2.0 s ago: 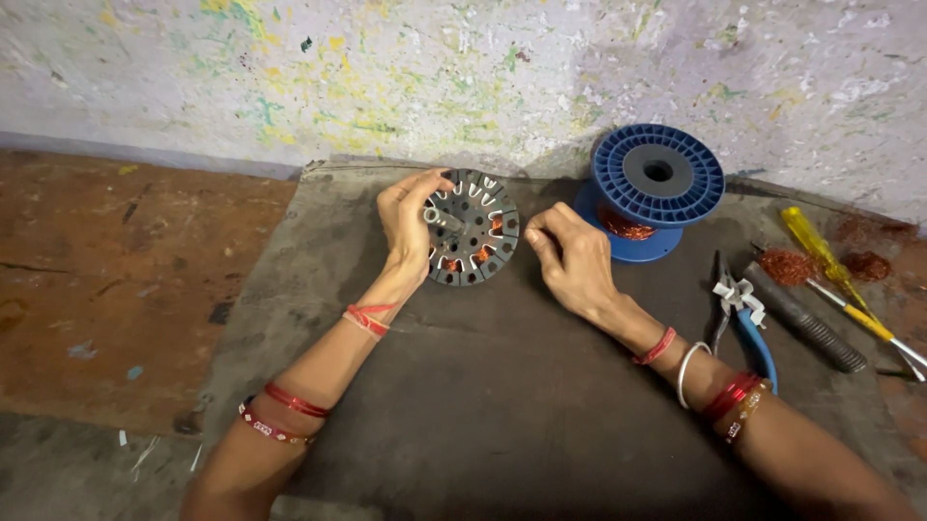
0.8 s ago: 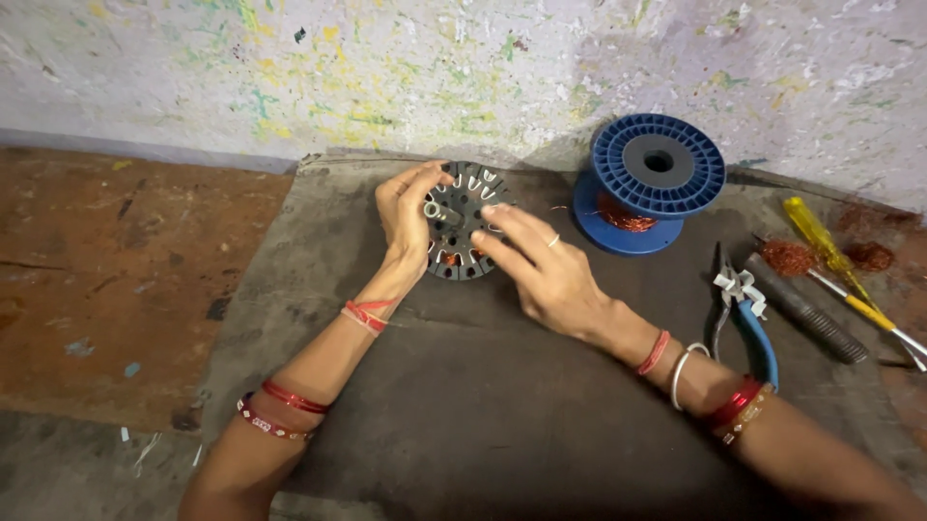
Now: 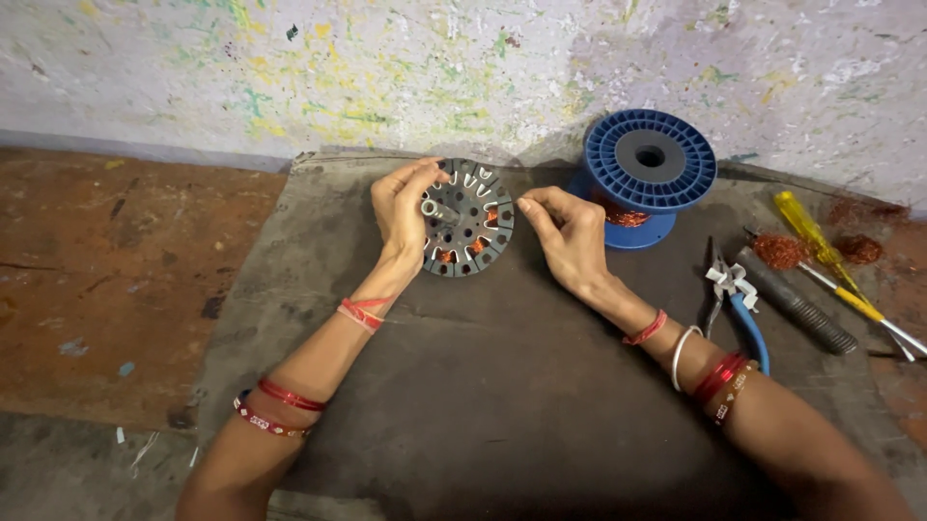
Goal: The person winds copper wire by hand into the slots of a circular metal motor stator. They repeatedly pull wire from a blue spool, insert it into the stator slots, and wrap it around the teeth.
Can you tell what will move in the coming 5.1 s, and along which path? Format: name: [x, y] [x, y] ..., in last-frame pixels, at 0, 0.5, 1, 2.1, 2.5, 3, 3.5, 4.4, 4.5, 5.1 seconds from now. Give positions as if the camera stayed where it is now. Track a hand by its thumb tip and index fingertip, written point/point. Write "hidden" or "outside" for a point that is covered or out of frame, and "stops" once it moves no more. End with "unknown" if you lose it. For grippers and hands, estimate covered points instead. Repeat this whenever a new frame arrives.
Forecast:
blue spool of copper wire: [642, 177] [642, 177] [642, 177] [642, 177] [642, 177] [637, 175] [628, 178] [619, 177] [615, 178] [630, 170]
thin copper wire strand: [517, 201] [520, 200] [531, 230] [533, 213] [532, 200] [558, 259] [555, 240] [559, 222] [553, 219] [510, 204]
left hand: [429, 168]/[445, 177] [427, 166]/[444, 177] [426, 166]/[444, 176] [491, 239]/[469, 188] [548, 279]/[534, 176] [548, 266]/[541, 266] [535, 249]/[535, 246] [518, 229]/[541, 209] [514, 220]/[534, 198] [478, 202]/[465, 155]
right hand: [526, 202]/[529, 196] [537, 214]/[529, 200] [550, 223]/[536, 229] [550, 216]/[546, 209] [527, 231]/[519, 210] [579, 174]/[630, 124] [582, 185]/[633, 123] [661, 199]/[623, 156] [644, 225]/[635, 176] [519, 208]/[521, 203]

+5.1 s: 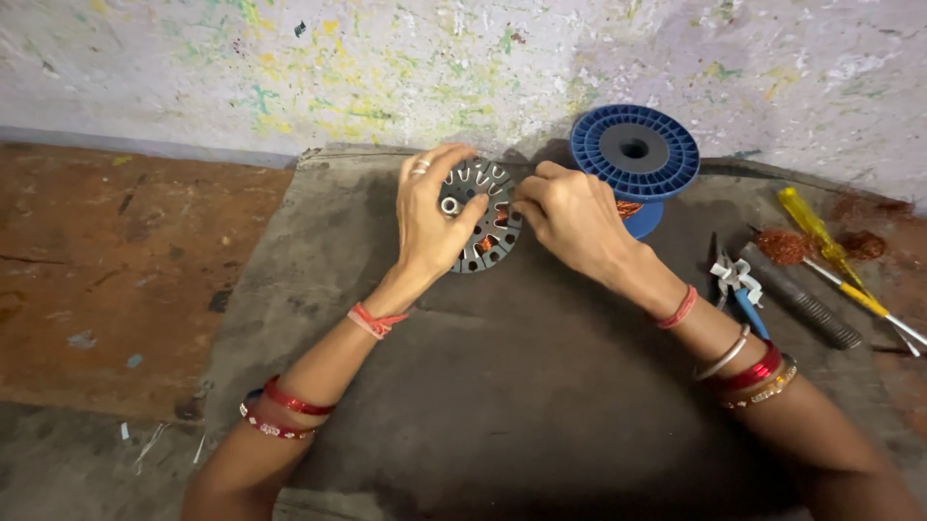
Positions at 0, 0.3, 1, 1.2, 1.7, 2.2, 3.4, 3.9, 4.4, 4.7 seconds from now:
blue spool of copper wire: [629, 168] [629, 168] [629, 168] [629, 168] [629, 168] [629, 168] [660, 176] [661, 179] [661, 179] [643, 174]
thin copper wire strand: [513, 201] [520, 201] [522, 188] [522, 192] [527, 217] [530, 192] hidden hidden hidden hidden
left hand: [481, 198]/[469, 152] [480, 196]/[473, 162] [470, 196]/[469, 174] [465, 196]/[467, 174] [464, 196]/[467, 174] [466, 194]/[468, 176] [452, 186]/[454, 150] [477, 202]/[491, 165] [541, 279]/[552, 201] [538, 274]/[550, 215]
right hand: [522, 205]/[524, 200] [533, 199]/[532, 196] [542, 205]/[540, 204] [546, 214]/[541, 207] [558, 221]/[536, 218] [535, 196]/[556, 196] [710, 183]/[690, 141] [621, 178]/[672, 156] [624, 188]/[673, 157] [655, 217]/[646, 143]

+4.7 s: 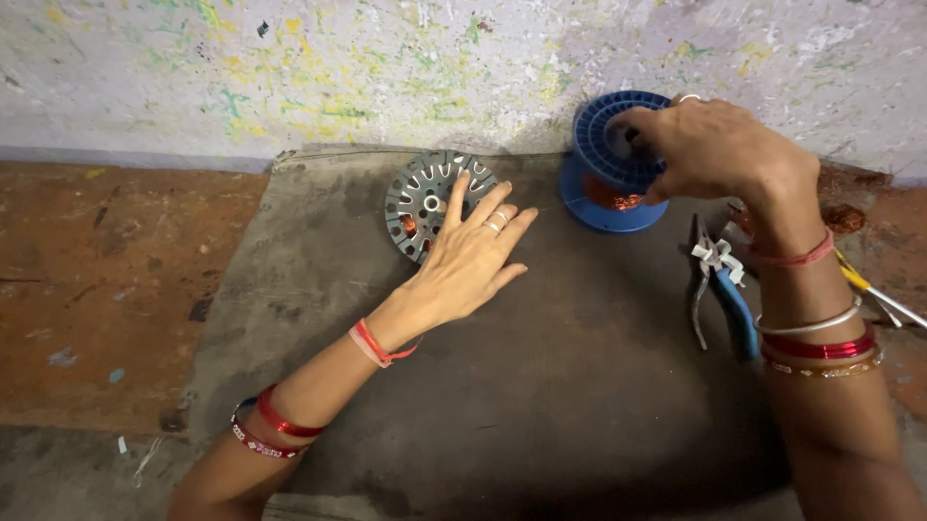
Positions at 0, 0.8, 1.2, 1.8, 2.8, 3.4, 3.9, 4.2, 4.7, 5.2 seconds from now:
thin copper wire strand: hidden hidden [507, 221] [495, 218] [490, 201] [508, 180] [524, 198] [514, 204] [494, 215] [507, 181]
left hand: [522, 269]/[532, 208] [474, 212]/[477, 166] [466, 193]/[449, 153] [438, 165]/[427, 151] [467, 194]/[434, 146] [460, 192]/[438, 149] stops
right hand: [637, 206]/[625, 130] [524, 196]/[514, 171] [515, 221]/[511, 213] [510, 218]/[502, 218] [499, 202]/[509, 193] [514, 183]/[526, 175] [541, 223]/[547, 214] [502, 237]/[492, 159] [503, 218]/[509, 207] [517, 183]/[517, 178]

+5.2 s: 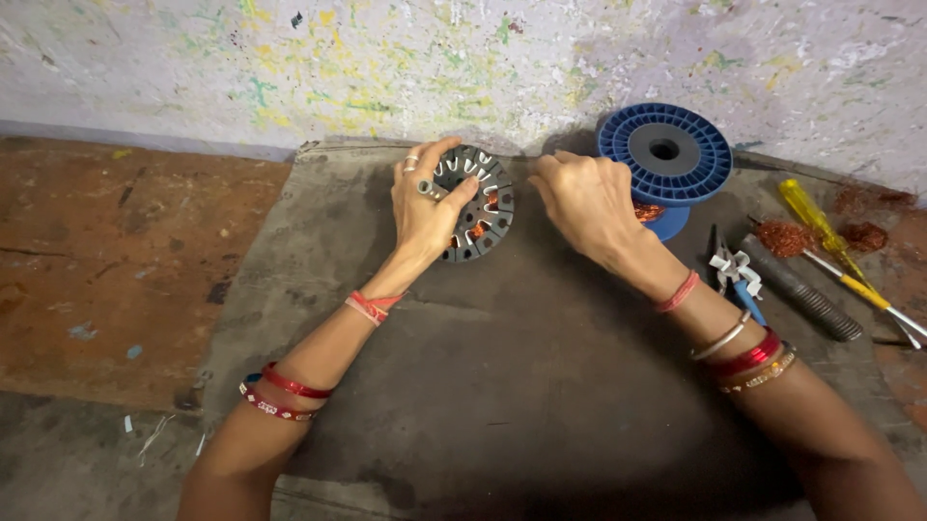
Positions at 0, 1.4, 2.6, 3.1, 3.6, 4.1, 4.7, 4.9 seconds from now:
thin copper wire strand: [527, 178] hidden [530, 199] [523, 214] [558, 163] [533, 177] [504, 194] [518, 183]
right hand: [538, 181]/[537, 176] [540, 232]/[527, 150] [554, 216]/[546, 213] [541, 220]/[530, 224] [569, 163]/[566, 160] [532, 219]/[508, 164] [515, 194]/[527, 190] [524, 185]/[531, 182]

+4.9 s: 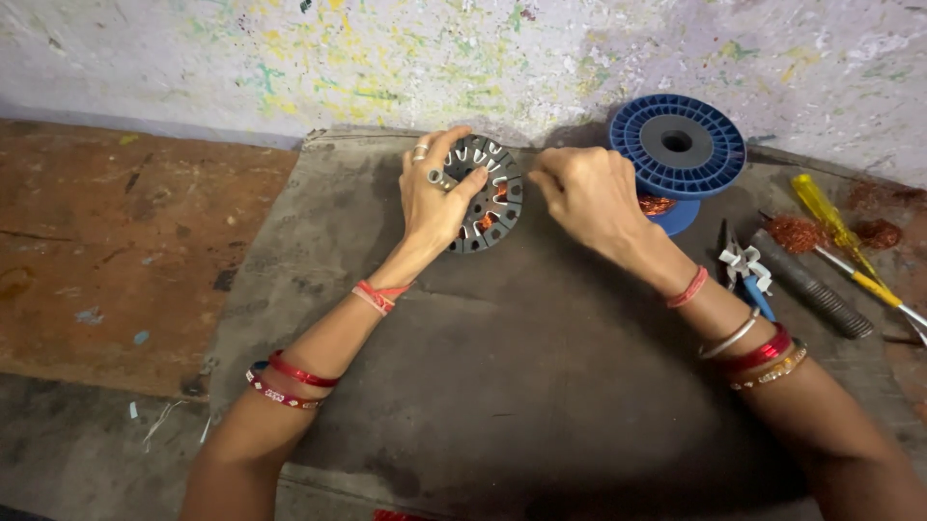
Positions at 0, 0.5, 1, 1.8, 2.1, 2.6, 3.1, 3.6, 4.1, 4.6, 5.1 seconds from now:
thin copper wire strand: [527, 175] [529, 203] [511, 199] [536, 164] [535, 178] [536, 211] [537, 200] [539, 187] [591, 196] [558, 265] [585, 279]
left hand: [484, 176]/[468, 133] [484, 176]/[468, 134] [484, 177]/[467, 135] [485, 178]/[468, 136] [485, 178]/[468, 136] [483, 176]/[466, 135] [484, 177]/[468, 135] [486, 164]/[430, 99] [561, 252]/[571, 220] [552, 233]/[586, 284] [579, 309]/[583, 319]
right hand: [534, 178]/[541, 175] [559, 213]/[535, 206] [526, 198]/[506, 192] [554, 185]/[552, 170] [552, 188]/[558, 191] [540, 214]/[556, 214] [537, 197]/[524, 127] [548, 192]/[547, 183] [634, 161]/[633, 151] [546, 375]/[536, 364] [626, 141]/[622, 112]

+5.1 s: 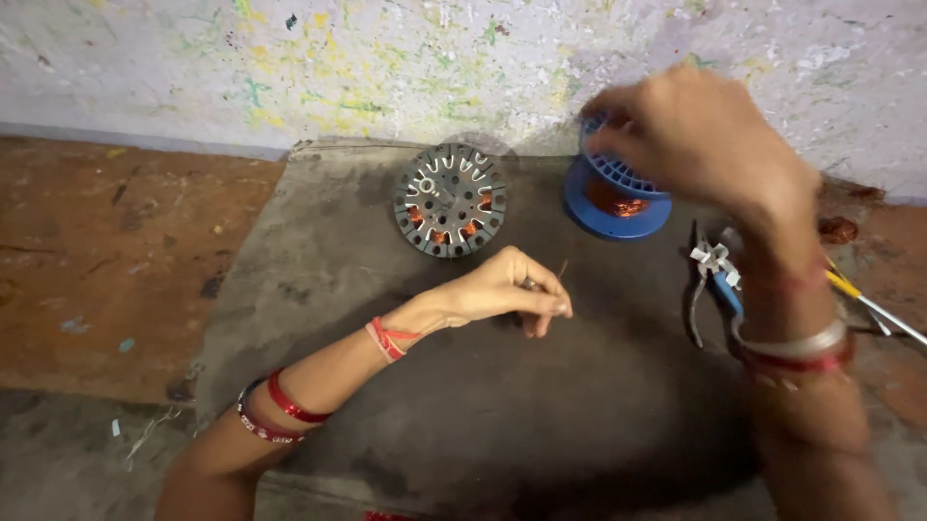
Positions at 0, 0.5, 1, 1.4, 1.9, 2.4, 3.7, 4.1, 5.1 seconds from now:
thin copper wire strand: [562, 275] [576, 283] [581, 255] stops
left hand: [557, 305]/[562, 314] [538, 364]/[541, 367] [537, 303]/[519, 329] [538, 285]/[538, 318] [511, 223]/[543, 244] [558, 246]/[572, 258] [567, 262]/[580, 272] stops
right hand: [596, 139]/[593, 111] [571, 151]/[624, 128] [581, 167]/[599, 118] [632, 162]/[625, 153] [497, 291]/[500, 287] [569, 151]/[629, 152] [625, 190]/[617, 128] [571, 145]/[613, 128] [627, 194]/[626, 124]

